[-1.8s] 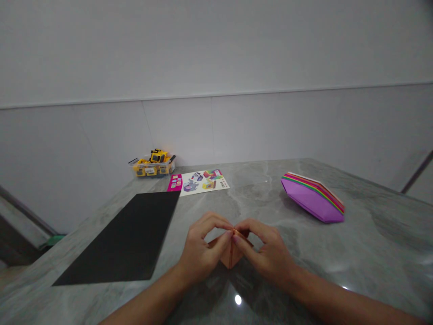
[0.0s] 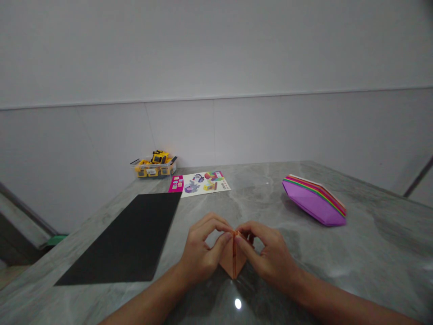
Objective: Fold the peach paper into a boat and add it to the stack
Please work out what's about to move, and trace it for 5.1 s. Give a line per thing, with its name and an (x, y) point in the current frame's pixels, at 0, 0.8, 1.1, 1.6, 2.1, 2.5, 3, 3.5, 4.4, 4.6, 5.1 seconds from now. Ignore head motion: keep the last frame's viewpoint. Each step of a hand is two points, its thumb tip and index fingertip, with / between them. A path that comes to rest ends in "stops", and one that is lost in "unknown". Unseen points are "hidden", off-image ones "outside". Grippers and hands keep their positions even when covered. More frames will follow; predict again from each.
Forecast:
peach paper boat: (234, 255) (235, 255) (234, 256) (231, 242) (233, 233) (231, 230) (232, 233) (230, 235) (227, 220) stops
left hand: (229, 234)/(234, 238) (232, 237)/(234, 237) (234, 235)/(231, 237) (218, 218)/(212, 220) (224, 223)/(221, 212) (229, 227)/(227, 211) (229, 228)/(229, 217) (222, 220)/(224, 222) (209, 205)/(214, 210) (202, 200)/(207, 207) (207, 207)/(215, 209)
right hand: (238, 238)/(236, 240) (239, 234)/(238, 239) (239, 234)/(239, 240) (246, 218)/(247, 226) (252, 213)/(252, 218) (245, 223)/(239, 215) (246, 229)/(236, 220) (248, 222)/(241, 229) (247, 209)/(235, 214) (253, 202)/(239, 211) (232, 224)/(232, 227)

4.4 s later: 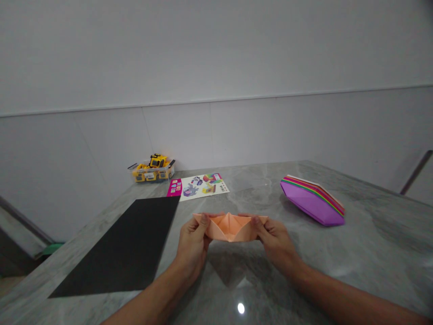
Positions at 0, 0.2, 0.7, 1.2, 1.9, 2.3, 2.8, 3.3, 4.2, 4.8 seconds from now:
peach paper boat: (230, 227) (230, 225) (231, 226) (233, 231) (233, 228) (233, 225) (240, 265) (233, 255) (240, 262) (229, 253)
left hand: (211, 213)/(217, 217) (204, 208)/(209, 215) (210, 215)/(218, 216) (228, 230)/(229, 223) (232, 230)/(227, 223) (236, 231)/(234, 223) (220, 230)/(248, 270) (238, 242)/(248, 260) (246, 248)/(255, 268) (228, 232)/(224, 255)
right hand: (250, 216)/(238, 221) (256, 209)/(242, 217) (236, 232)/(236, 234) (242, 226)/(235, 227) (241, 221)/(238, 226) (239, 226)/(233, 224) (240, 244)/(239, 250) (234, 246)/(246, 278) (243, 234)/(251, 255) (227, 253)/(250, 280)

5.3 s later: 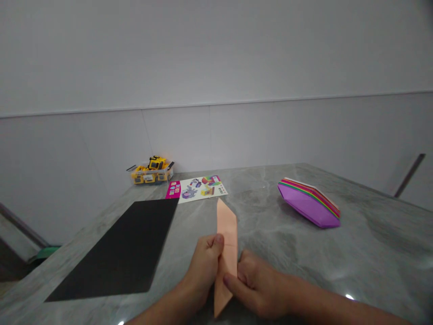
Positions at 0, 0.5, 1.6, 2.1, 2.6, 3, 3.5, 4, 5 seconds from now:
peach paper boat: (227, 255) (229, 258) (226, 273) (227, 276) (229, 279) (230, 269) (229, 248) (229, 254) (227, 231)
left hand: (228, 232)/(224, 253) (227, 231)/(226, 262) (239, 244)/(244, 279) (238, 248)/(230, 278) (243, 249)/(227, 276) (236, 242)/(232, 269) (232, 237)/(234, 245) (231, 238)/(231, 255) (234, 241)/(231, 223)
right hand: (224, 280)/(250, 299) (223, 265)/(242, 293) (241, 248)/(258, 276) (242, 236)/(254, 260) (244, 223)/(260, 247) (248, 214)/(252, 241) (231, 251)/(250, 279) (234, 266)/(261, 303) (236, 232)/(242, 256)

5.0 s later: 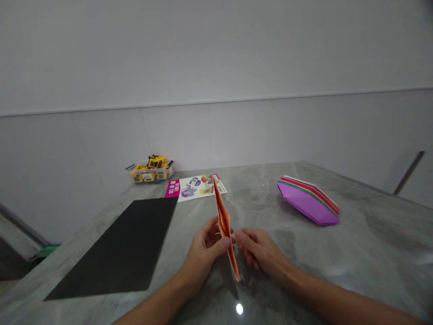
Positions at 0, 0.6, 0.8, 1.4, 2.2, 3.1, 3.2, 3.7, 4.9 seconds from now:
peach paper boat: (225, 229) (230, 239) (230, 237) (225, 235) (219, 225) (261, 229) (264, 231) (269, 240) (270, 255)
stack of multicolored paper boats: (309, 200) (309, 200) (309, 200) (306, 201) (243, 228) (231, 229) (232, 232) (236, 244) (243, 252)
left hand: (232, 239)/(230, 221) (225, 250)/(236, 233) (230, 244)/(234, 230) (227, 236)/(225, 229) (227, 231)/(216, 214) (212, 219)/(212, 215) (214, 217)/(216, 216) (221, 221)/(211, 209) (233, 235)/(224, 216)
right hand: (234, 230)/(240, 254) (239, 228)/(239, 236) (238, 225)/(236, 233) (298, 190)/(306, 187) (245, 215)/(247, 199) (259, 222)/(254, 225) (255, 224)/(249, 224) (251, 232)/(239, 220) (247, 249)/(236, 236)

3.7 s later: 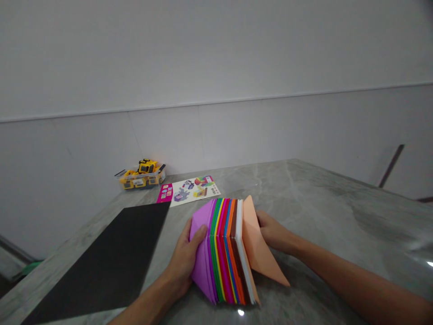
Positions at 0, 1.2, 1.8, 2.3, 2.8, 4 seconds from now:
peach paper boat: (257, 244) (257, 260) (261, 264) (258, 268) (231, 218) (268, 187)
stack of multicolored paper boats: (222, 251) (228, 260) (227, 263) (227, 266) (209, 231) (286, 186)
left hand: (209, 226)/(200, 214) (219, 241)/(213, 220) (227, 261)/(227, 234) (228, 264)/(228, 237) (198, 223)/(201, 217) (214, 239)/(215, 233)
right hand: (239, 236)/(227, 224) (235, 255)/(224, 242) (230, 274)/(218, 252) (227, 278)/(217, 259) (238, 216)/(231, 217) (285, 198)/(284, 198)

